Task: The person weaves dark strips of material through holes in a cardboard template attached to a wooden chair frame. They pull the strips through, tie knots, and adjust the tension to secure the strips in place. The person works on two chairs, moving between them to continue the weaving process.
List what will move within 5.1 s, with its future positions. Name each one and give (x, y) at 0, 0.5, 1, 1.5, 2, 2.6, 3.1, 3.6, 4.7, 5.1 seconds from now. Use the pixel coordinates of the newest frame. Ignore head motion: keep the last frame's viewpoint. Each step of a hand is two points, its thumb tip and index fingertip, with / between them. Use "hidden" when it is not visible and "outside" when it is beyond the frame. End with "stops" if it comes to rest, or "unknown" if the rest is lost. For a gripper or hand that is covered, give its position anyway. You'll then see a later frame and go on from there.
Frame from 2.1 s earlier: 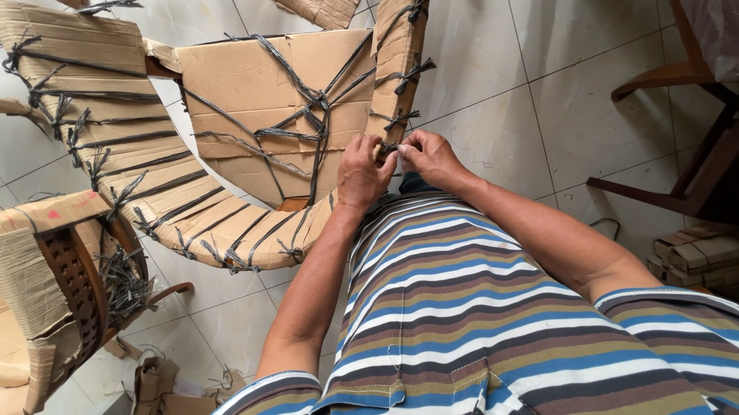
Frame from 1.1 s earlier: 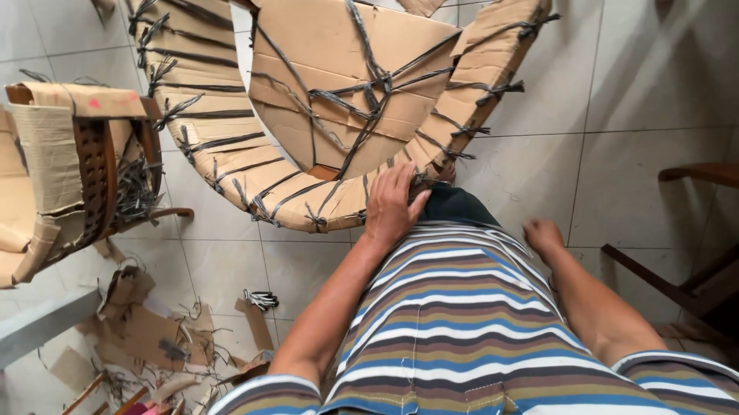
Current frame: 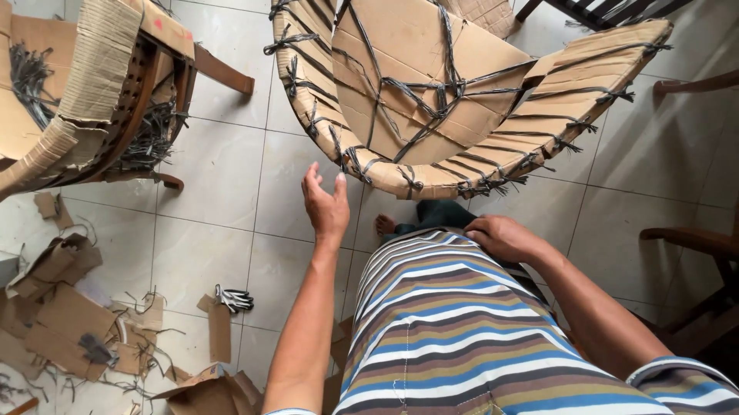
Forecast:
dark plastic strip: (379, 106) (379, 106) (379, 106) (377, 100) (388, 106) (372, 118) (349, 146) (361, 153) (397, 119) (396, 137)
left hand: (338, 176)/(316, 164) (332, 127)/(295, 125) (327, 124)/(294, 126) (330, 119)/(298, 116) (382, 114)/(383, 124) (250, 128)/(255, 144) (346, 132)/(346, 151) (308, 142)/(307, 166) (281, 130)/(281, 148) (340, 130)/(346, 136)
right hand: (469, 233)/(465, 234) (410, 145)/(403, 149) (388, 146)/(388, 131) (388, 116)/(386, 112) (411, 88)/(407, 69) (485, 95)/(477, 94) (347, 151)/(335, 123) (405, 153)/(407, 151) (512, 96)/(517, 107) (456, 120)/(450, 123)

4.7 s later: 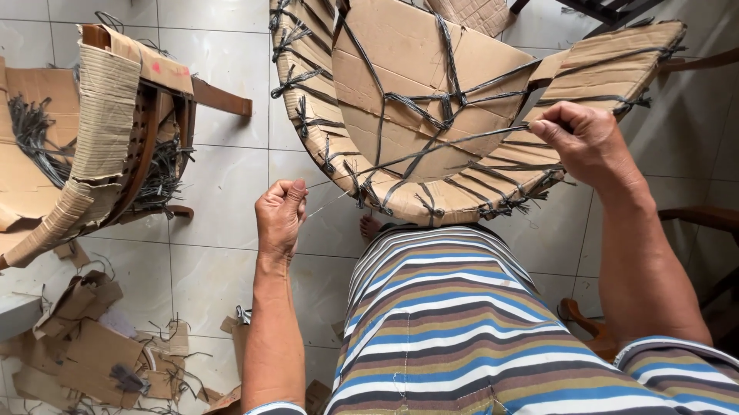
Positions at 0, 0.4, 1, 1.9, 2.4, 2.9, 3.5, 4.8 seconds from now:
dark plastic strip: (416, 154) (417, 174) (399, 182) (472, 155) (544, 142) (539, 118) (440, 167) (377, 163)
left hand: (302, 179)/(302, 195) (360, 172)/(366, 177) (368, 149)/(374, 168) (394, 185)/(392, 195) (338, 190)/(334, 198) (333, 180)/(334, 181) (392, 178)/(394, 172) (351, 210)/(357, 208)
right hand: (533, 125)/(538, 134) (479, 157)/(474, 160) (442, 191)/(438, 188) (606, 72)/(603, 89) unknown

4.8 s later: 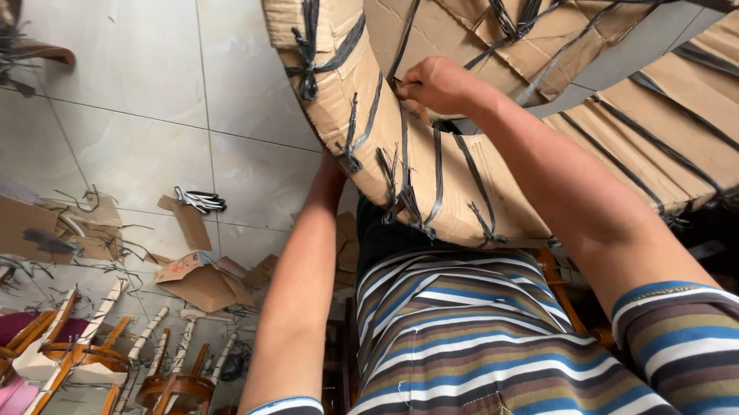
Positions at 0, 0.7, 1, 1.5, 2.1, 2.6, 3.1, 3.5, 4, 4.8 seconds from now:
dark plastic strip: (398, 88) (429, 165) (395, 216) (375, 220) (373, 209) (351, 196) (363, 201) (366, 159) (386, 200) (374, 166)
left hand: (342, 146)/(351, 144) (285, 251)/(293, 265) (378, 242)/(381, 228) (381, 219)/(383, 216) (382, 206)/(381, 212) (342, 162)/(353, 167) (373, 213)/(355, 201) (309, 192)/(311, 201) (353, 203)/(363, 200) (362, 164)/(363, 158)
right hand: (399, 91)/(406, 102) (508, 134)/(510, 135) (418, 209)/(424, 203) (397, 229)/(372, 202) (385, 221)/(371, 195) (358, 229)/(371, 224) (369, 203)/(368, 196) (425, 135)/(430, 130) (430, 183)/(436, 183) (384, 168)/(388, 163)

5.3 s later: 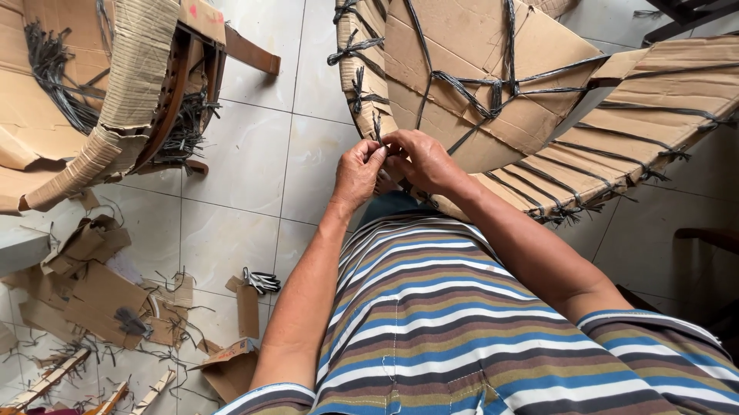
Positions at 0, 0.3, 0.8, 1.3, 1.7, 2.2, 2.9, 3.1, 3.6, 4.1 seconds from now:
left hand: (386, 149)/(389, 151) (386, 145)/(389, 149) (382, 161)/(369, 138) (383, 163)/(378, 142) (381, 162)/(377, 148) (380, 159)/(379, 154) (383, 160)/(381, 158) (379, 164)/(376, 165) (319, 256)/(316, 257) (285, 244)/(289, 243)
right hand: (389, 161)/(382, 144) (395, 160)/(392, 146) (390, 155)/(389, 153) (389, 160)/(388, 157) (390, 163)/(388, 155) (388, 158)/(387, 161) (386, 157)/(387, 158) (400, 150)/(402, 151) (479, 151)/(475, 150) (423, 117)/(416, 109)

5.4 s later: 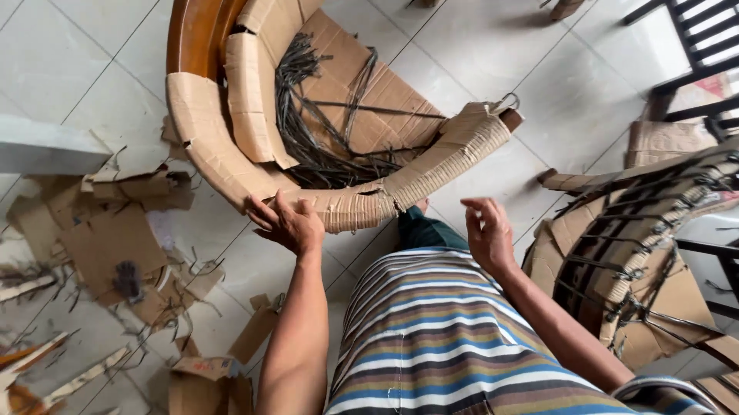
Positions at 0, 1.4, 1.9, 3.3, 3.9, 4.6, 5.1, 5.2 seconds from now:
dark plastic strip: hidden (351, 156) (336, 119) (339, 146) (330, 166) (422, 149) (435, 212) (419, 223)
left hand: (302, 204)/(279, 194) (310, 188)/(306, 197) (314, 194)/(306, 202) (331, 174)/(329, 197) (315, 173)/(325, 187) (282, 141)/(289, 152) (264, 112)/(260, 127) (281, 123)/(272, 138)
right hand: (471, 211)/(463, 202) (357, 174)/(360, 170) (342, 118)/(339, 122) (342, 172)/(347, 148) (356, 135)/(351, 137) (564, 165)/(560, 164) (605, 290)/(607, 290) (585, 299)/(605, 296)

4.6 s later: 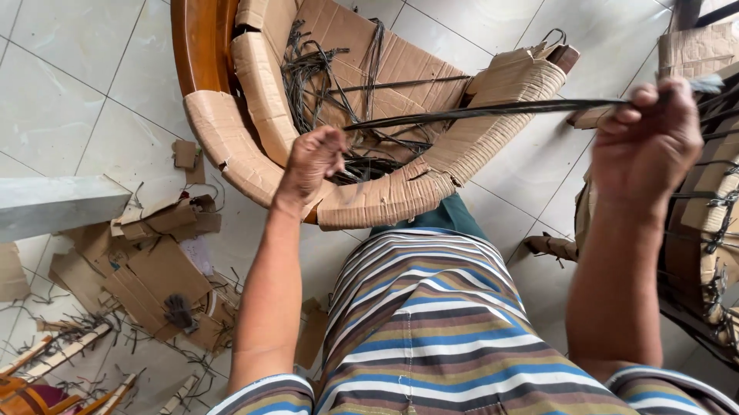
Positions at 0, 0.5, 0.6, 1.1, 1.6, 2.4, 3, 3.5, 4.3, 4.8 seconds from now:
dark plastic strip: (497, 110) (508, 177) (491, 192) (500, 170) (520, 178) (463, 99) (568, 91) (564, 63) (572, 79) (584, 85)
left hand: (335, 138)/(342, 148) (307, 111)/(303, 129) (324, 119)/(319, 137) (505, 158)/(493, 166) (455, 105)/(454, 111) (460, 81)/(462, 97) (563, 71)/(557, 79) (580, 57)/(558, 97) (552, 65)/(547, 84) (570, 65)/(545, 80)
right hand: (672, 89)/(668, 90) (710, 220)/(713, 219) (687, 234)/(711, 226) (512, 175)/(498, 182) (548, 176)/(541, 178) (498, 138)/(494, 137) (578, 107)/(567, 122) (602, 39)/(583, 40) (617, 71)/(607, 76) (629, 84)/(619, 91)

